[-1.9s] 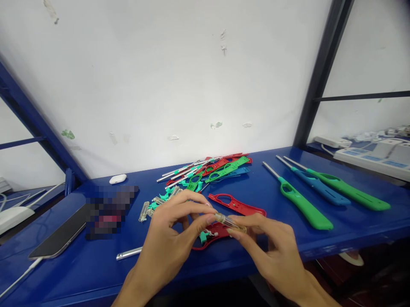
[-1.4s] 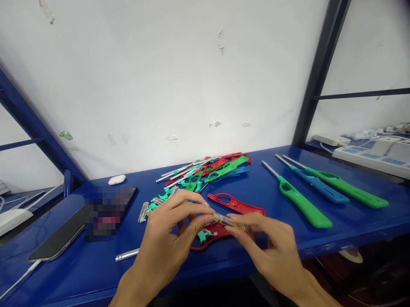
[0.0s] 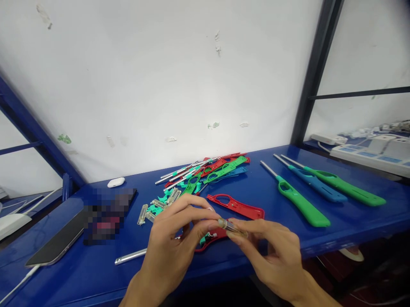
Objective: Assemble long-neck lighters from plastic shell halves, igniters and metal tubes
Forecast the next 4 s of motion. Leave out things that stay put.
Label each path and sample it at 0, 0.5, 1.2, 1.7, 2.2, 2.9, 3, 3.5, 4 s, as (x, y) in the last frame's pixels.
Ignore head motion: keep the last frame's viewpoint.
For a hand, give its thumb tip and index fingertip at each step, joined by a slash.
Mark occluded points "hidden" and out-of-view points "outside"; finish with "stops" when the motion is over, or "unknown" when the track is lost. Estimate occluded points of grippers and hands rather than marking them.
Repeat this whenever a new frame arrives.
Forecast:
small clear lighter fuel tank: (231, 227) (231, 226) (229, 215) (226, 217) (224, 218) (225, 218) (225, 218) (223, 219) (224, 222)
left hand: (213, 216)/(223, 222) (216, 217)/(226, 220) (198, 204)/(204, 216) (205, 202)/(196, 215) (203, 200)/(205, 199) (207, 201)/(209, 203) (208, 203)/(211, 204) (209, 207)/(206, 195) (203, 211)/(203, 212)
right hand: (234, 232)/(232, 227) (233, 232)/(229, 226) (233, 221)/(228, 220) (229, 222)/(226, 222) (230, 224)/(226, 223) (231, 223)/(227, 222) (230, 225)/(227, 223) (228, 225)/(223, 223) (229, 227)/(218, 219)

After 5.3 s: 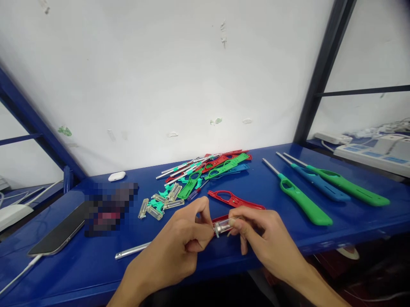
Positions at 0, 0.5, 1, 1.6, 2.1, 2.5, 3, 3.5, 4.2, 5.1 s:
small clear lighter fuel tank: (225, 226) (227, 218) (231, 222) (225, 228) (227, 226) (229, 223) (229, 211) (228, 220) stops
left hand: (188, 249)/(187, 247) (199, 220)/(185, 234) (206, 222)/(185, 232) (196, 243)/(186, 239) (198, 222)/(190, 236) (204, 210)/(199, 231) (203, 218)/(207, 220) (202, 218)/(206, 229) (204, 219)/(206, 228) (204, 220)/(208, 226)
right hand: (229, 216)/(230, 232) (231, 214)/(226, 218) (227, 226)/(226, 223) (229, 228)/(218, 222) (228, 229)/(218, 227) (230, 227)/(222, 227) (227, 214)/(219, 206) (224, 221)/(218, 218) stops

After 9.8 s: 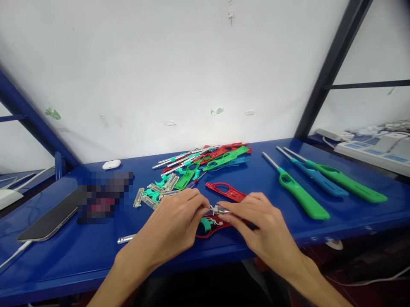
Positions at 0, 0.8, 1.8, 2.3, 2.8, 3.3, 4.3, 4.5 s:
left hand: (205, 207)/(207, 214) (206, 206)/(210, 212) (192, 219)/(203, 225) (205, 213)/(213, 213) (203, 213)/(215, 218) (206, 215)/(216, 219) stops
right hand: (223, 215)/(218, 209) (224, 212)/(219, 209) (228, 210)/(219, 208) (228, 209)/(219, 207) (227, 212)/(220, 208) (228, 212)/(220, 216) (229, 211)/(221, 213) (230, 210)/(221, 214)

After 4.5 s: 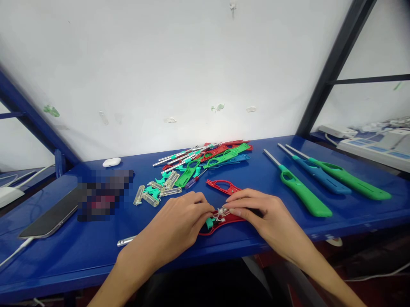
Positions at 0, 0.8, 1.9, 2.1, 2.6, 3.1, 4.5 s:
left hand: (207, 213)/(216, 216) (205, 214)/(217, 218) (204, 214)/(215, 219) (203, 214)/(215, 218) (210, 214)/(217, 217) (214, 215)/(216, 221) (215, 220)/(225, 215)

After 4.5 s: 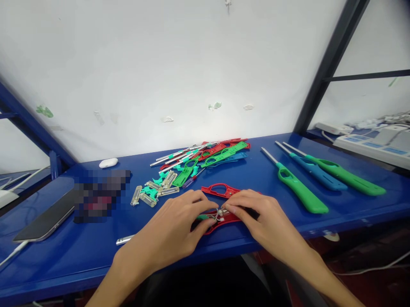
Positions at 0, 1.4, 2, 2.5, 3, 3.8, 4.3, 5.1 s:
left hand: (212, 219)/(222, 214) (208, 225)/(215, 218) (172, 221)/(182, 228) (174, 218)/(194, 217) (172, 219)/(195, 225) (166, 221)/(196, 226) (177, 216)/(193, 226) (204, 219)/(217, 224)
right hand: (229, 205)/(222, 212) (230, 205)/(220, 201) (229, 206)/(223, 210) (228, 206)/(223, 210) (229, 206)/(223, 210) (229, 205)/(223, 210) (231, 201)/(225, 205) (228, 206)/(223, 213)

